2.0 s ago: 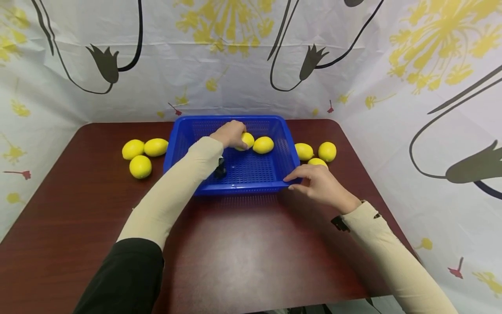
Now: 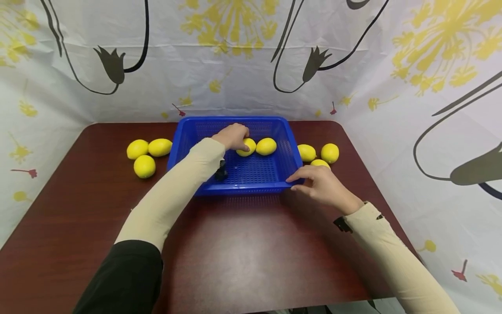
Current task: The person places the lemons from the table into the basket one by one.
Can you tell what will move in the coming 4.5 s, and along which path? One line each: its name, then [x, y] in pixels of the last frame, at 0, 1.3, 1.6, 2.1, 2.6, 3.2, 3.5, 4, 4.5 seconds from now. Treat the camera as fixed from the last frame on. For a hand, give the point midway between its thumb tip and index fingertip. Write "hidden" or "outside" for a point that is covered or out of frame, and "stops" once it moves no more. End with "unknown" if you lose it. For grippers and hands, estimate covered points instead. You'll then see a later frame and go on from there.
left hand: [253, 145] [242, 131] [237, 125] [225, 113] [209, 111] [190, 116] [182, 123] [164, 134] [154, 147]

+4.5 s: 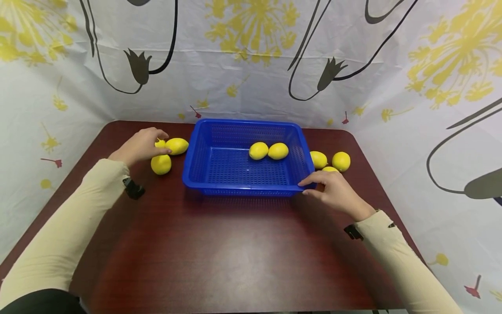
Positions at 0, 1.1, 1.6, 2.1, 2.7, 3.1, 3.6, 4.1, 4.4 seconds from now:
yellow lemon: [161, 164] [161, 164] [164, 164] [170, 164] stops
left hand: [173, 145] [169, 156] [170, 165] [175, 163] [179, 166] stops

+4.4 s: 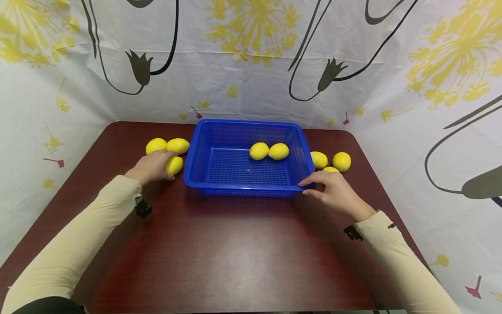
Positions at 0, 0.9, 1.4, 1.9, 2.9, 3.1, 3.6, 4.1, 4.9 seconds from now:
yellow lemon: [173, 165] [172, 159] [172, 148] [174, 139] [181, 121] [182, 120] [192, 115] [201, 115] [221, 115]
left hand: [179, 165] [178, 162] [179, 151] [180, 141] [190, 126] [191, 124] [199, 119] [208, 117] [227, 117]

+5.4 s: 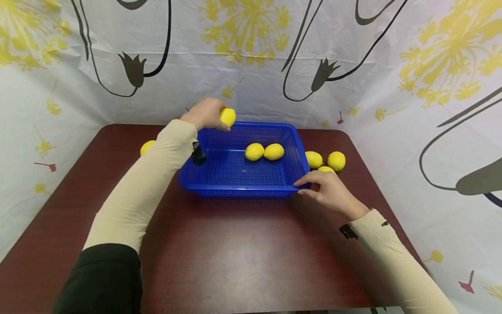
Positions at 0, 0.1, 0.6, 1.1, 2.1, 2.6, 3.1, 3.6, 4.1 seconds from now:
yellow lemon: [227, 117] [229, 117] [236, 121] [239, 129] [240, 143] [241, 145] stops
left hand: [233, 120] [236, 120] [243, 123] [246, 131] [246, 146] [246, 148] stops

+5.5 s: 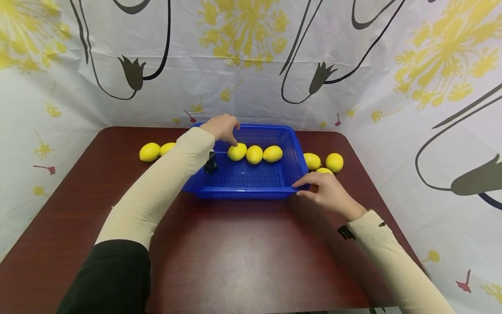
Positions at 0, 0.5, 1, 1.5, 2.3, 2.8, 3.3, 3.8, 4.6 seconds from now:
left hand: [243, 137] [241, 136] [229, 130] [205, 126] [185, 134] [183, 144] [183, 149] stops

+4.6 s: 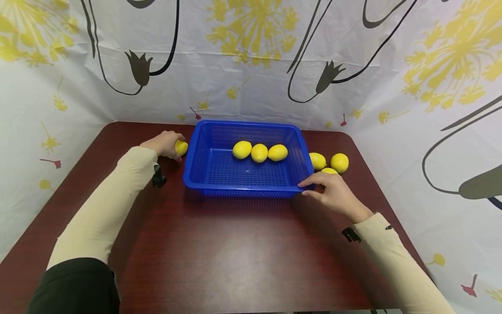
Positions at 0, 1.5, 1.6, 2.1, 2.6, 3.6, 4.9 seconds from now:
yellow lemon: [179, 148] [179, 152] [179, 152] [178, 152] [177, 150] [176, 129] [198, 117]
left hand: [187, 149] [186, 154] [186, 154] [185, 154] [183, 150] [182, 131] [205, 121]

